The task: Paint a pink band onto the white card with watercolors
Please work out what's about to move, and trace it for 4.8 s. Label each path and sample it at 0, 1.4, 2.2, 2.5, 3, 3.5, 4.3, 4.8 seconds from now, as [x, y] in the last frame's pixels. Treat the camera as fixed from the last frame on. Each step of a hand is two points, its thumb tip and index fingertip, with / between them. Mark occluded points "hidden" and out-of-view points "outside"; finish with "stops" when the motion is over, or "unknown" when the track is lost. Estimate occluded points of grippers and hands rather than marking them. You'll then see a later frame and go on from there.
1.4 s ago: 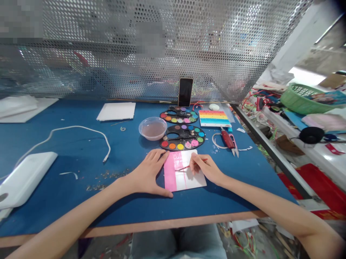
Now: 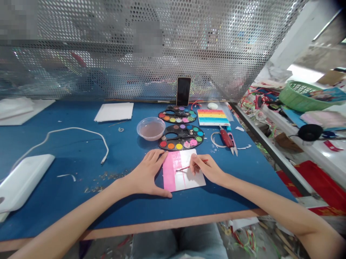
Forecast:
thin red paintbrush: [189, 167] [191, 165] [192, 167] [194, 164] [204, 141] [203, 144] [204, 144] [192, 165]
right hand: [192, 154]/[192, 173] [193, 152]/[196, 171] [193, 152]/[197, 172] [197, 146]/[199, 168] [207, 135]/[207, 150] [204, 137]/[207, 153] [207, 135]/[209, 152] [192, 151]/[197, 170]

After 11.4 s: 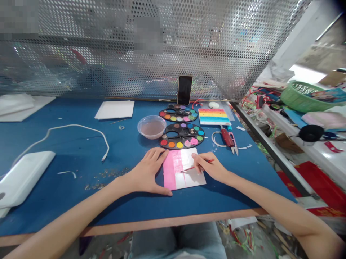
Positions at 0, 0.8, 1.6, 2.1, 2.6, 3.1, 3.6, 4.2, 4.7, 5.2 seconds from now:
right hand: [192, 154]/[199, 173] [193, 153]/[200, 171] [191, 156]/[198, 175] [189, 159]/[193, 176] [187, 163]/[195, 180] [189, 162]/[195, 180] [190, 159]/[195, 177] [190, 158]/[201, 178] [192, 155]/[198, 174] [191, 156]/[202, 175]

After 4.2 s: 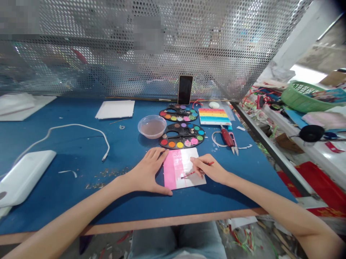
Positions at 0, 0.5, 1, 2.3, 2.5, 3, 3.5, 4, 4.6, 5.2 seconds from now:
thin red paintbrush: [195, 171] [193, 166] [195, 170] [205, 139] [207, 138] [204, 140] [172, 123] [163, 124] [206, 138] [205, 139]
right hand: [190, 158]/[201, 178] [192, 155]/[198, 173] [191, 155]/[202, 175] [204, 135]/[209, 148] [211, 131]/[210, 145] [207, 134]/[206, 143] [178, 118]/[171, 127] [162, 117]/[161, 129] [213, 132]/[207, 143] [211, 131]/[206, 145]

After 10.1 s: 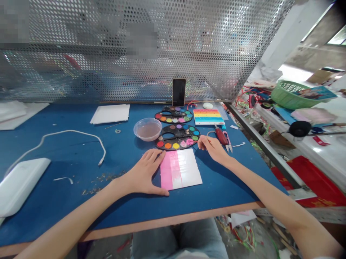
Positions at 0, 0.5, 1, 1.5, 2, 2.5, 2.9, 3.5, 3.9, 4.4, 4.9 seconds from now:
thin red paintbrush: [198, 142] [198, 143] [198, 143] [198, 143] [198, 143] [199, 143] [198, 144] [201, 141] [202, 145] [187, 165] [187, 166]
right hand: [202, 136]/[201, 148] [201, 137]/[199, 148] [201, 137]/[200, 149] [200, 138]/[201, 150] [201, 137]/[202, 150] [202, 136]/[203, 150] [201, 137]/[202, 151] [204, 134]/[203, 147] [205, 135]/[204, 151] [188, 151]/[193, 168] [188, 152]/[192, 170]

